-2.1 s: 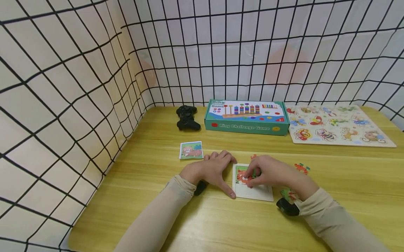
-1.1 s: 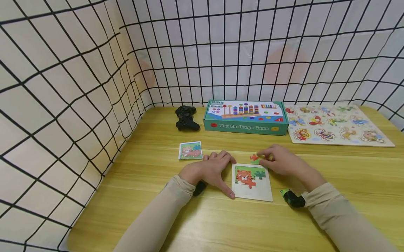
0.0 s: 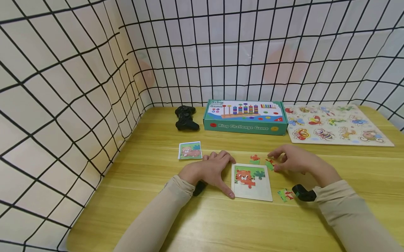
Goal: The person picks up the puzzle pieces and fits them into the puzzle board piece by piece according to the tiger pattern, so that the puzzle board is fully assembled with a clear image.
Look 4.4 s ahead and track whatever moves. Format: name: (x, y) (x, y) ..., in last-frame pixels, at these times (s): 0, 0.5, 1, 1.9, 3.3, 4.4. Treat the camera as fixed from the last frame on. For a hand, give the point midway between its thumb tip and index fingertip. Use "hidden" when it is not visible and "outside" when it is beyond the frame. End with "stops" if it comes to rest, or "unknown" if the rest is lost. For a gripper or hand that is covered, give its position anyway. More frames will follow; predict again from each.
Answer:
orange and green tiger belly piece: (270, 164) (271, 165) (270, 163) (250, 191) stops
right hand: (272, 163) (273, 166) (271, 163) (254, 188) (251, 190) (255, 184)

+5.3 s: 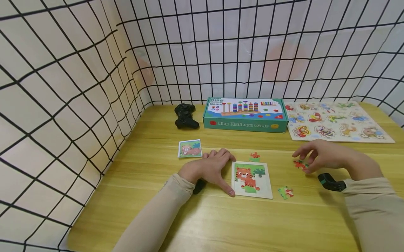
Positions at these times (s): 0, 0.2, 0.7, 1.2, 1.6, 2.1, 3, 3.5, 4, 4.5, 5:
orange and teal tiger back piece: (300, 165) (301, 165) (299, 163) (296, 163) (293, 165) (271, 173) (261, 178) stops
right hand: (299, 165) (302, 166) (300, 165) (296, 162) (293, 163) (274, 172) (260, 177) (260, 179) (258, 179) (257, 156) (257, 155)

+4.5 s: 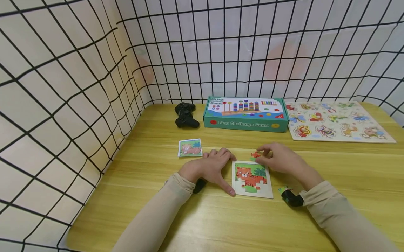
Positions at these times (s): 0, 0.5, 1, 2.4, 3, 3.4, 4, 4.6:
green and orange tiger hind leg piece: (256, 156) (255, 156) (254, 156) (263, 182) stops
right hand: (258, 156) (258, 154) (257, 154) (266, 179) stops

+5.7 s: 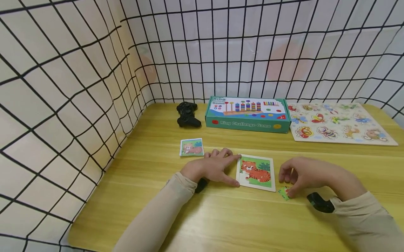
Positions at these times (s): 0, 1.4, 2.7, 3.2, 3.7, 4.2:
green tiger front paw piece: (286, 193) (272, 179) (245, 176) (244, 177) (245, 177) hidden
right hand: (285, 189) (273, 178) (247, 175) (248, 176) (248, 178) unknown

